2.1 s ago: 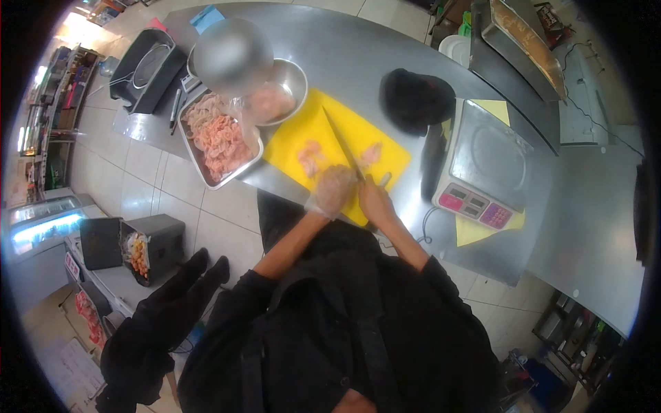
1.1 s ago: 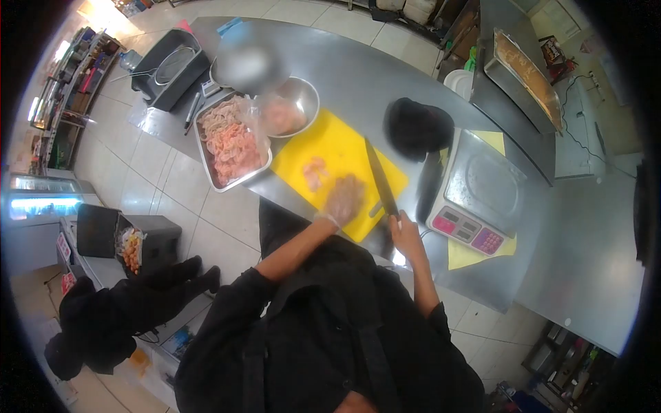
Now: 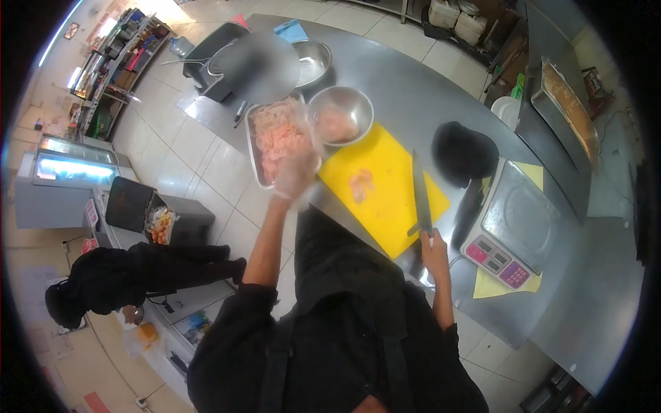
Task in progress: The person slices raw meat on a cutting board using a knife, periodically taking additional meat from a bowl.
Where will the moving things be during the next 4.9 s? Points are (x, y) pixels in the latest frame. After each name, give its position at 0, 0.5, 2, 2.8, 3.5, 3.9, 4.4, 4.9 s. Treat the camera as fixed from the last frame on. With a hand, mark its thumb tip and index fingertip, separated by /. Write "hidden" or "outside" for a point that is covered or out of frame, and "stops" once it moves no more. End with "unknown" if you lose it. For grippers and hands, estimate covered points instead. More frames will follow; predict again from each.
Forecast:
large kitchen knife: (421, 199) (421, 199) (404, 211) (431, 193) (406, 199) (399, 213) (383, 173) (396, 203)
raw meat portion: (362, 186) (389, 193) (389, 196) (397, 181) (388, 194) (390, 192) (395, 192) (388, 194)
left hand: (314, 162)/(312, 155) (403, 190)/(407, 187) (388, 202)/(395, 196) (396, 185)/(390, 182) (362, 194)/(360, 192) (382, 196)/(392, 185) (379, 200)/(387, 198) (373, 201)/(371, 199)
right hand: (425, 232)/(427, 236) (422, 234)/(426, 234) (412, 246)/(416, 247) (426, 224)/(428, 223) (411, 235)/(415, 234) (408, 247)/(412, 249) (393, 205)/(398, 204) (407, 236)/(413, 236)

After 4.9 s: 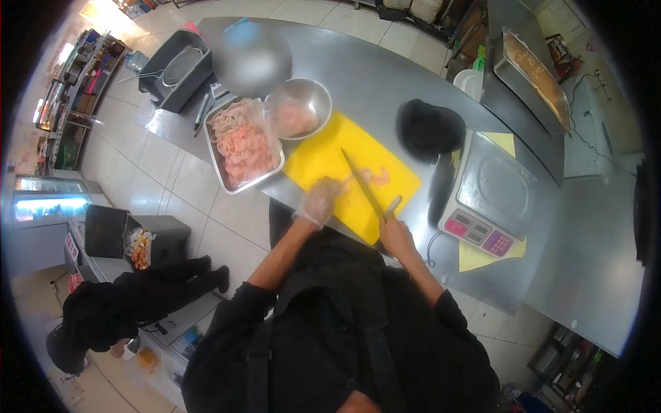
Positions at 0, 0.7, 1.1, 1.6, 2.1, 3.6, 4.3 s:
large kitchen knife: (366, 189) (371, 183) (369, 184) (369, 189) (363, 197) (367, 192) (363, 203)
left hand: (342, 190)/(339, 188) (332, 197)/(334, 193) (338, 199)/(333, 191) (325, 197)/(328, 191) (350, 193)/(343, 186) (341, 211)/(339, 208) (346, 198)/(340, 195)

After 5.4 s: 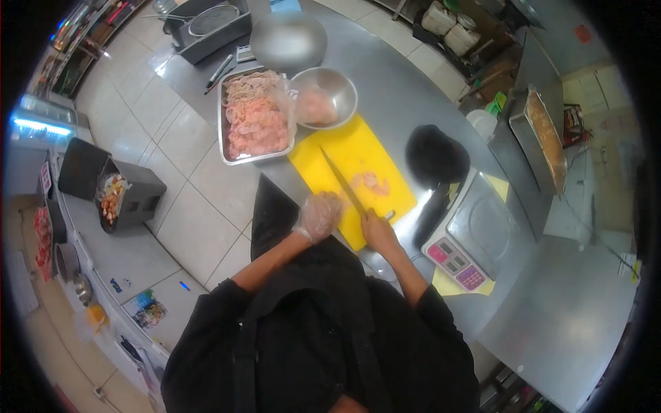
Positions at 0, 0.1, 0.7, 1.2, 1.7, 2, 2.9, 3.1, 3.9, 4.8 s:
large kitchen knife: (346, 187) (352, 196) (373, 231) (387, 203) (394, 197) (384, 198) (375, 193) (373, 193) (378, 188) (399, 189)
long raw meat strip: hidden hidden hidden hidden hidden hidden hidden hidden (315, 101) (389, 152)
left hand: (339, 211)/(338, 206) (339, 214)/(338, 208) (319, 182)/(319, 179) (351, 188)/(353, 178) (364, 195)/(369, 177) (356, 198)/(357, 192) (273, 107)/(271, 97) (285, 110)/(288, 99) (300, 111)/(297, 107) (378, 166)/(383, 170)
right hand: (362, 216)/(369, 218) (369, 226)/(376, 228) (394, 262)/(401, 264) (391, 237)/(394, 237) (396, 232)/(397, 233) (384, 234)/(384, 233) (375, 228)/(375, 227) (374, 229)/(374, 228) (378, 220)/(377, 222) (393, 219)/(391, 219)

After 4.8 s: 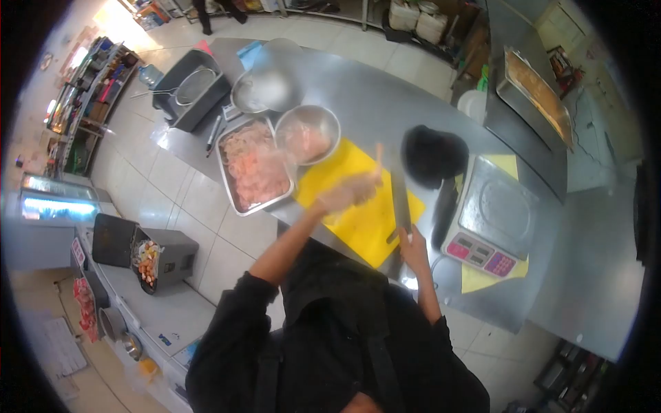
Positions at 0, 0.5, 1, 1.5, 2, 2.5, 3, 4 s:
large kitchen knife: (400, 199) (391, 210) (385, 212) (380, 204) (378, 201) (368, 219) (362, 213) (354, 221)
long raw meat strip: (377, 168) (367, 210) (368, 211) (374, 208) (362, 214) stops
left hand: (370, 184)/(378, 186) (358, 216)/(351, 214) (361, 211)/(358, 205) (367, 214)/(376, 206) (345, 218)/(367, 205) (356, 220)/(353, 215) (355, 222)/(358, 217) (344, 223)/(341, 222)
right hand: (401, 229)/(401, 230) (403, 241)/(407, 242) (395, 245)/(399, 246) (390, 236)/(395, 238) (389, 232)/(394, 233) (381, 250)/(387, 252) (375, 244)/(379, 246) (373, 249)/(379, 251)

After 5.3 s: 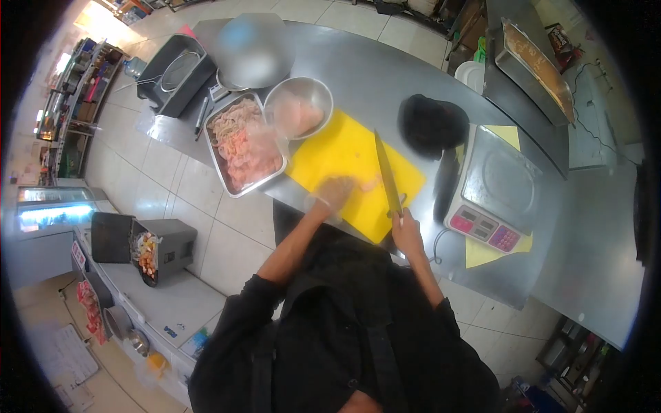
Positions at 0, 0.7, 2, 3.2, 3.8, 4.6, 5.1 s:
large kitchen knife: (388, 179) (366, 191) (356, 181) (360, 175) (360, 180) (365, 182) (374, 191)
long raw meat strip: (364, 186) (351, 183) (346, 189) (351, 183) (355, 182) (354, 193) (356, 192)
left hand: (352, 188)/(350, 184) (347, 179)/(339, 178) (332, 188)/(322, 190) (341, 174)/(353, 178) (350, 192)/(344, 196) (343, 208)/(336, 211) (340, 206)/(332, 209)
right hand: (395, 214)/(398, 215) (381, 225)/(386, 221) (369, 211)/(374, 213) (371, 208)/(377, 209) (374, 212)/(379, 211) (378, 216)/(385, 216) (385, 225)/(389, 226)

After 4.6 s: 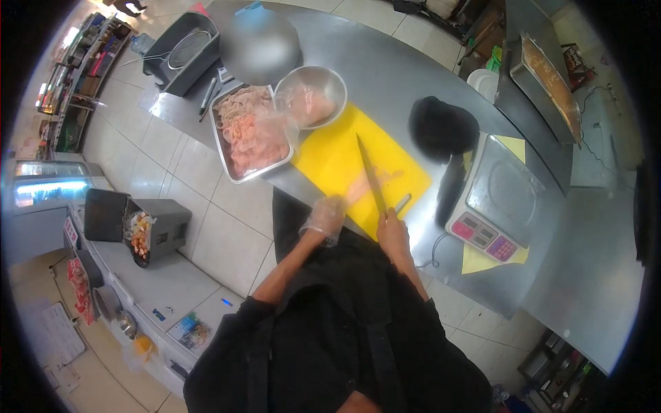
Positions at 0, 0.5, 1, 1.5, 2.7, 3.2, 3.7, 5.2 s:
large kitchen knife: (372, 179) (380, 189) (364, 191) (367, 197) (368, 186) (401, 179) (391, 177) (390, 174)
long raw meat strip: (359, 189) (361, 189) (359, 186) (364, 184) (357, 190) (355, 183) (206, 134) hidden
left hand: (347, 203)/(339, 206) (344, 201)/(336, 203) (339, 191)/(339, 181) (349, 190)/(349, 187) (355, 196)/(358, 185) (361, 189)/(360, 182) (223, 118)/(221, 110) (309, 103)/(305, 101)
right hand: (382, 214)/(388, 215) (388, 225)/(392, 225) (382, 226)/(387, 226) (384, 229)/(390, 232) (383, 219)/(387, 216) (406, 215)/(407, 214) (398, 213)/(399, 212) (393, 208)/(395, 204)

